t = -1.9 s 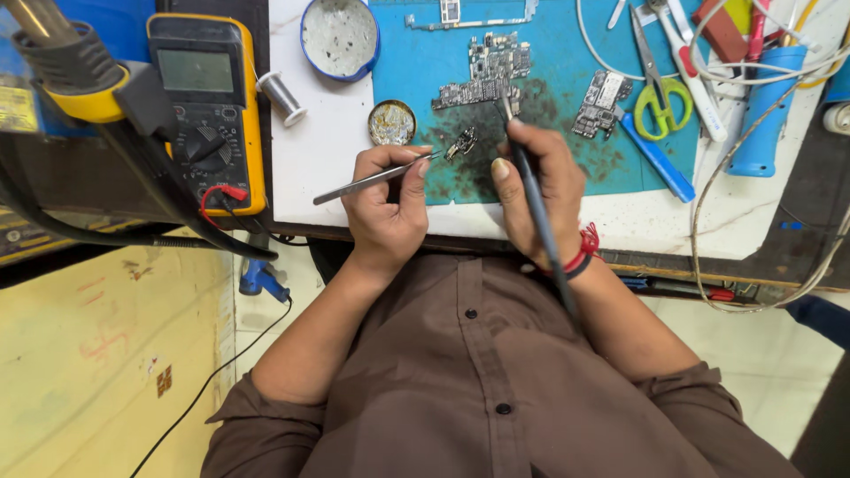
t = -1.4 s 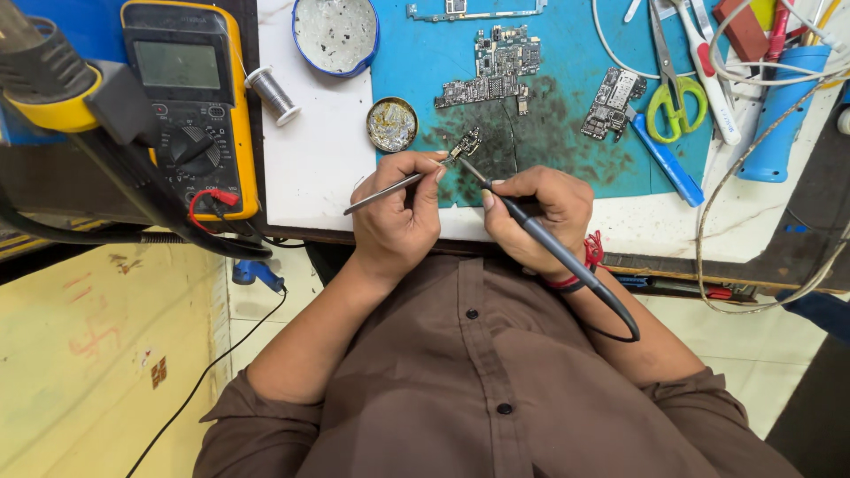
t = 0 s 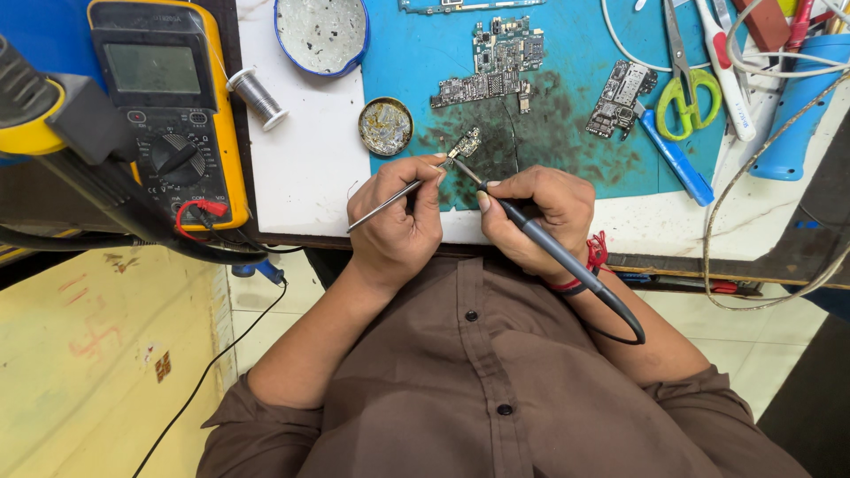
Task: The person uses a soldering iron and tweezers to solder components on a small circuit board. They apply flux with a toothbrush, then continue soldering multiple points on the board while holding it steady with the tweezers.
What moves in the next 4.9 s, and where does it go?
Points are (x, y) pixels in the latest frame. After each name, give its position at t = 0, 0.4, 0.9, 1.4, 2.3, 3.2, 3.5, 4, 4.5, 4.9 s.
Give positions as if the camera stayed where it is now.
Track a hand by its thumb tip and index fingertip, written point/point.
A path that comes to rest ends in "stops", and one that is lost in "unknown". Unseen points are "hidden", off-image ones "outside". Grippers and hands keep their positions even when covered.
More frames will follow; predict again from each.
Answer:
grey soldering iron: (534, 231) (530, 282) (561, 384) (550, 412) (532, 457) (541, 465) (542, 464) (547, 459) (543, 453) (548, 446)
metal tweezers: (396, 198) (402, 251) (456, 357) (480, 378) (438, 434) (449, 442) (451, 439) (453, 434) (448, 429) (452, 421)
left hand: (439, 176)/(428, 175) (441, 219)/(431, 219) (489, 340)/(482, 344) (510, 356)/(503, 360) (470, 412)/(462, 416) (476, 422)/(469, 426) unknown
right hand: (487, 199)/(499, 196) (486, 242)/(498, 238) (526, 356)/(535, 355) unknown

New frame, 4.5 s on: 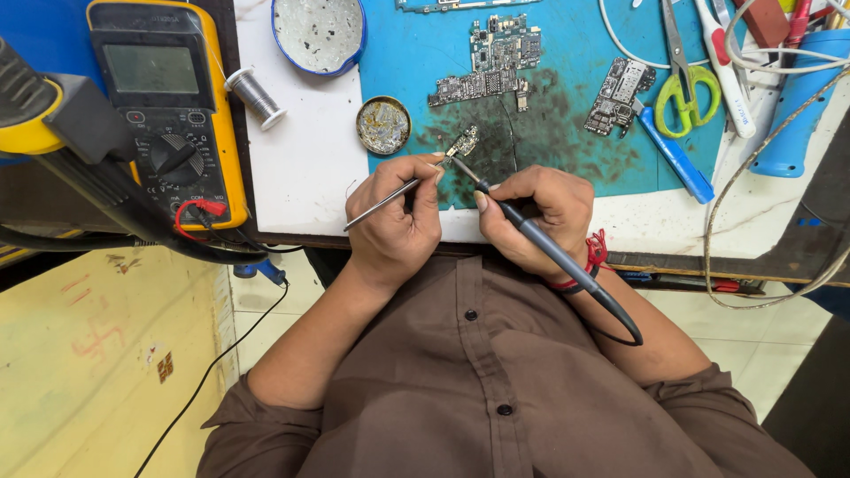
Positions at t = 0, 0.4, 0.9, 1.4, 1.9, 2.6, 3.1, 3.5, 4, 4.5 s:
grey soldering iron: (530, 231) (537, 217) (539, 213) (545, 212) (514, 232) (488, 238) (473, 261) (454, 272) (450, 287) (465, 299)
metal tweezers: (393, 197) (398, 182) (400, 178) (406, 176) (375, 197) (351, 204) (338, 228) (322, 240) (321, 255) (336, 267)
left hand: (436, 173)/(424, 172) (441, 155)/(430, 153) (444, 148)/(432, 147) (452, 150)/(440, 148) (420, 171)/(405, 170) (394, 179)/(379, 179) (384, 199)/(368, 199) (362, 216)/(346, 217) (359, 231)/(345, 233) (374, 241)/(359, 243)
right hand: (482, 198)/(499, 197) (487, 181)/(505, 180) (490, 175)/(508, 171) (497, 177)/(513, 173) (470, 197)/(487, 196) (442, 205)/(457, 204) (430, 220)/(446, 223) (406, 237)/(424, 239) (406, 251)/(423, 254) (421, 260)/(436, 262)

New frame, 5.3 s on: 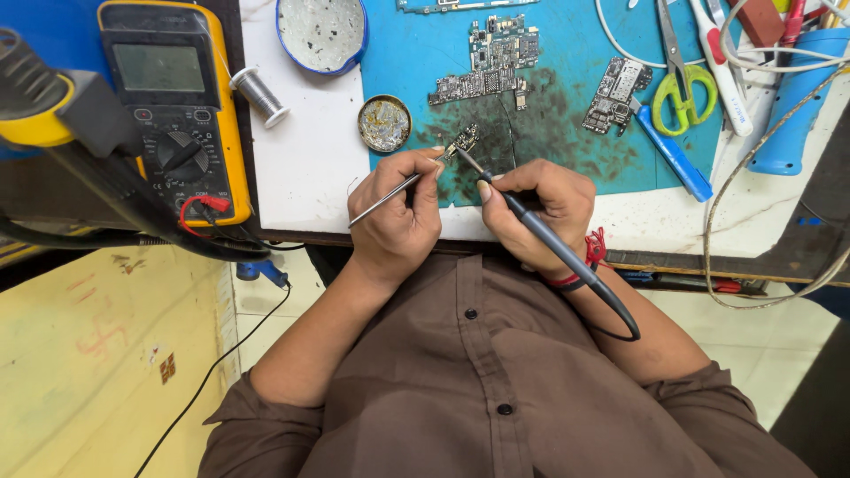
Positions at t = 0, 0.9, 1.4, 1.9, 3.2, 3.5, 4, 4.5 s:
grey soldering iron: (534, 226) (593, 249) outside outside stops
metal tweezers: (396, 191) (368, 252) (367, 334) (435, 274) (506, 123) outside stops
white and red toothbrush: (719, 54) (719, 54) (719, 54) (719, 54) outside (718, 24) (684, 226) (628, 164)
yellow squeeze bottle: hidden outside outside outside outside outside outside (627, 30)
left hand: (436, 165)/(424, 164) (421, 252)/(411, 239) (397, 333)/(410, 326) (458, 286)/(462, 283) (529, 146)/(503, 125) (786, 74)/(786, 33) outside (767, 66)/outside
right hand: (487, 182)/(503, 186) (498, 213)/(521, 196) unknown

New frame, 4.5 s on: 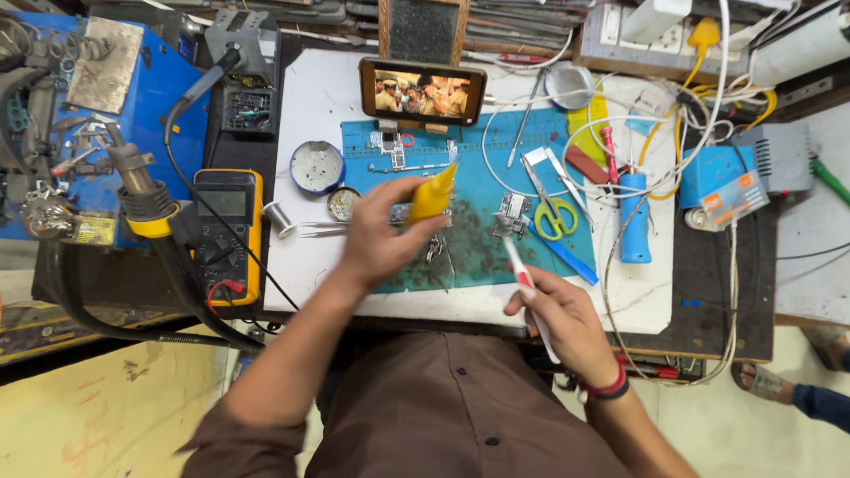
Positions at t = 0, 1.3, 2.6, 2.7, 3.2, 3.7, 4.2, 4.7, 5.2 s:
small circuit board: (434, 248) (434, 248) (448, 229) (451, 231) (455, 225) (452, 218) (446, 216) (440, 213) (432, 209)
white and red toothbrush: (529, 289) (496, 263) (475, 232) (474, 232) (475, 235) (461, 216) (468, 196) (515, 188) (504, 186)
yellow squeeze bottle: (430, 198) (365, 156) (311, 63) stops
left hand: (448, 218)/(436, 178) (360, 156)/(358, 124) (429, 221)/(435, 171) (434, 221)/(437, 170) (444, 220)/(443, 161) (446, 218)/(445, 155) (446, 215)/(429, 149) (456, 204)/(462, 175) (443, 225)/(421, 193)
right hand: (529, 291)/(511, 271) (498, 269)/(475, 260) (483, 253)/(476, 230) (479, 253)/(471, 229) (484, 263)/(466, 234) (481, 252)/(463, 222) (483, 227)/(479, 203) (521, 205)/(525, 188) (509, 200)/(507, 177)

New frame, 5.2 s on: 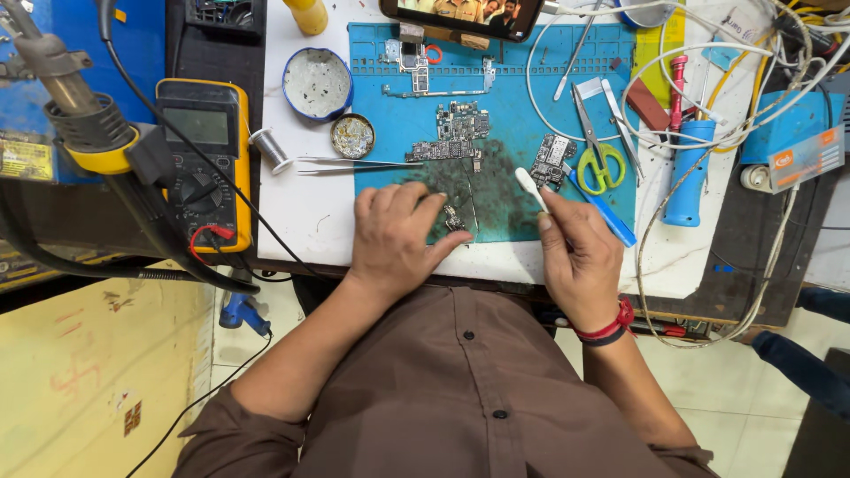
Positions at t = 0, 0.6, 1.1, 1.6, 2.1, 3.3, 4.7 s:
small circuit board: (453, 216) (450, 217) (443, 210) (444, 206) (446, 200) (447, 192) (454, 178)
white and red toothbrush: (546, 212) (493, 217) (492, 213) (486, 209) (498, 202) (483, 204) (503, 178)
long narrow circuit board: (442, 151) (442, 151) (442, 151) (445, 143) (421, 104) stops
left hand: (464, 237)/(441, 196) (459, 234)/(456, 193) (453, 228)/(454, 192) (453, 228)/(454, 191) (457, 225)/(436, 168) (447, 199)/(444, 182) (451, 191)/(446, 176)
right hand: (545, 218)/(546, 191) (499, 231)/(484, 216) (491, 224)/(474, 211) (488, 224)/(469, 211) (495, 205)/(494, 196) (494, 227)/(477, 202) (509, 196)/(490, 178)

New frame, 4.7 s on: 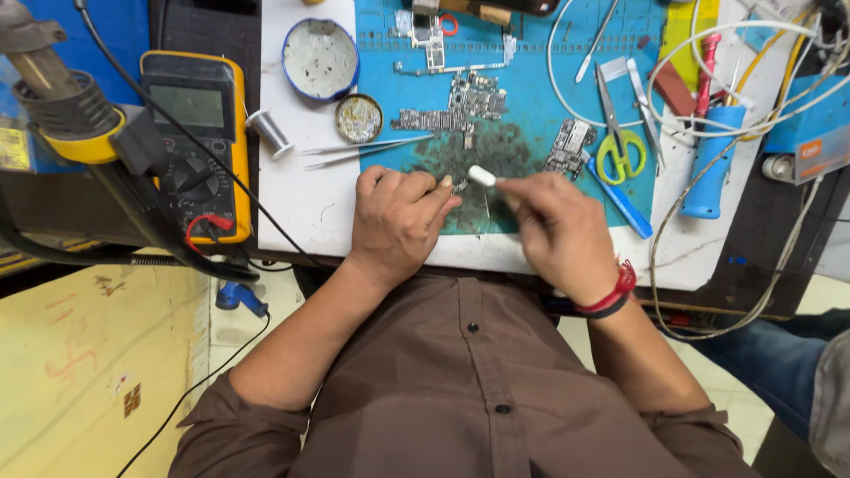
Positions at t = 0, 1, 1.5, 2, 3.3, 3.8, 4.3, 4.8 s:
white and red toothbrush: (511, 190) (507, 184) (510, 189) (510, 190) (480, 198) (480, 193) (484, 197) (507, 188)
right hand: (517, 208)/(498, 189) (527, 200)/(487, 186) (519, 203)/(483, 190) (516, 204)/(481, 190) (499, 225)/(473, 192) (501, 221)/(471, 188) (498, 223)/(470, 188) (501, 189)/(499, 164)

